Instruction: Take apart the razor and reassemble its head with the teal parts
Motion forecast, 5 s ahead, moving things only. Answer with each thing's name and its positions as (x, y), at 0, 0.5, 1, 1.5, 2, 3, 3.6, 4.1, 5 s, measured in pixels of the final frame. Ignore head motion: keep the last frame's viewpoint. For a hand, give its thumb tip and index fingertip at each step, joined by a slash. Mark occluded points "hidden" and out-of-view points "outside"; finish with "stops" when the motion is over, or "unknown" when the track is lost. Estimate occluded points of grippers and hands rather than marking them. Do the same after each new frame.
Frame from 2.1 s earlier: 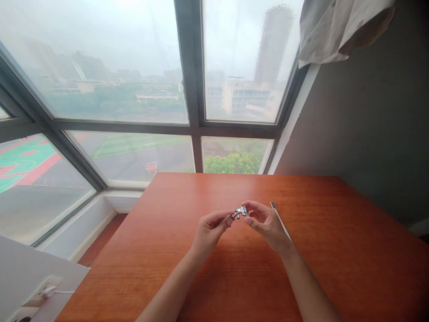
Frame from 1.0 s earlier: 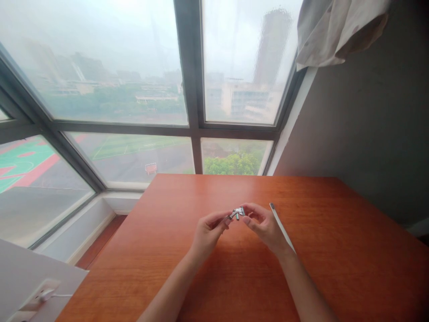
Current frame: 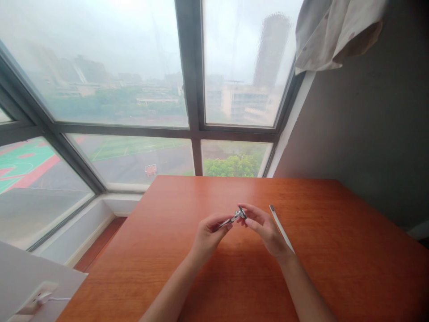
gray razor handle: (226, 223) (220, 221) (228, 225) (245, 220) (273, 225) (273, 223) (274, 229) stops
teal razor cartridge: (241, 212) (227, 202) (232, 204) (238, 199) (263, 207) stops
teal razor cartridge: (237, 217) (237, 217) (237, 217) (237, 217) (237, 217) (237, 217) (238, 217) (240, 222) (296, 245)
left hand: (233, 227)/(235, 219) (224, 215)/(224, 207) (229, 217)/(231, 212) (227, 217)/(230, 214) (224, 217)/(226, 217) (225, 217)/(226, 216) (228, 223)/(230, 221) (227, 224)/(229, 222) (228, 230)/(232, 230)
right hand: (247, 221)/(239, 207) (232, 223)/(228, 223) (230, 221)/(225, 219) (244, 216)/(242, 216) (271, 221)/(271, 224) (272, 222)/(272, 219) (242, 224)/(237, 213) (243, 228)/(244, 228) (300, 249)/(290, 235)

